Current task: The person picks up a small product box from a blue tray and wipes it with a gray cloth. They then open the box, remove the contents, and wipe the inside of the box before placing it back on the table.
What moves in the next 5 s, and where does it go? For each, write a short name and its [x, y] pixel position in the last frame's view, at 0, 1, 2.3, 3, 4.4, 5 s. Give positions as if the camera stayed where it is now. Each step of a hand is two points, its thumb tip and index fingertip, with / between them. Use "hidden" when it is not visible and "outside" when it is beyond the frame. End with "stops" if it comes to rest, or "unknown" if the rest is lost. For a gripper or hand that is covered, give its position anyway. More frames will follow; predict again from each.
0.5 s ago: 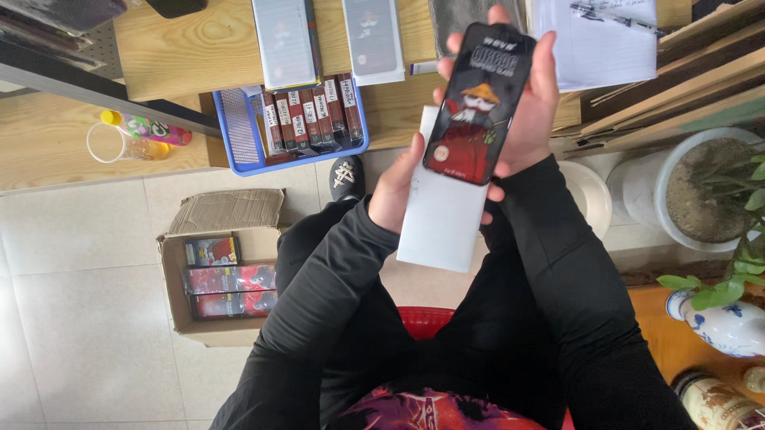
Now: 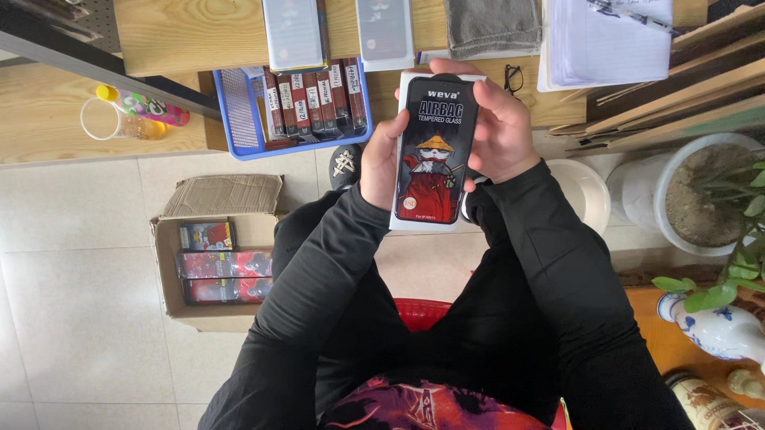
tempered glass screen protector: [435, 150] [391, 110] [424, 134] [382, 109] [424, 135] [417, 128]
white paper sleeve: [430, 152] [387, 112] [413, 134] [376, 114] [409, 133] [408, 130]
left hand: [406, 117]/[458, 123] [349, 77]/[397, 67] [399, 98]/[442, 85] [335, 74]/[407, 67] [401, 94]/[440, 89] [393, 101]/[429, 96]
right hand: [478, 90]/[435, 70] [397, 205]/[365, 147] [434, 170]/[408, 100] [392, 224]/[353, 170] [467, 137]/[441, 69] [459, 126]/[447, 52]

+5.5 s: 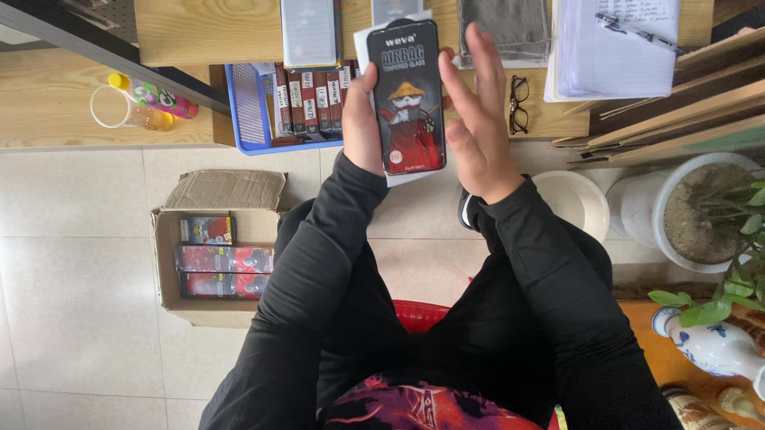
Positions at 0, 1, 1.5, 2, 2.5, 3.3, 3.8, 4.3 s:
tempered glass screen protector: [408, 97] [376, 74] [360, 69] [365, 70] [392, 85] [449, 134] [489, 124] [501, 128]
white paper sleeve: [399, 100] [366, 86] [359, 89] [361, 86] [374, 100] [434, 133] [413, 125] [409, 124]
left hand: [375, 74]/[413, 69] [331, 50]/[389, 27] [309, 49]/[341, 15] [313, 50]/[338, 18] [361, 59]/[387, 34] [472, 138]/[459, 66] [422, 98]/[420, 53] [407, 92]/[422, 75]
right hand: [457, 134]/[444, 62] [402, 209]/[375, 151] [431, 184]/[420, 119] [425, 189]/[411, 131] [415, 215]/[389, 163] [474, 115]/[479, 55] [536, 68]/[494, 43] [558, 84]/[496, 48]

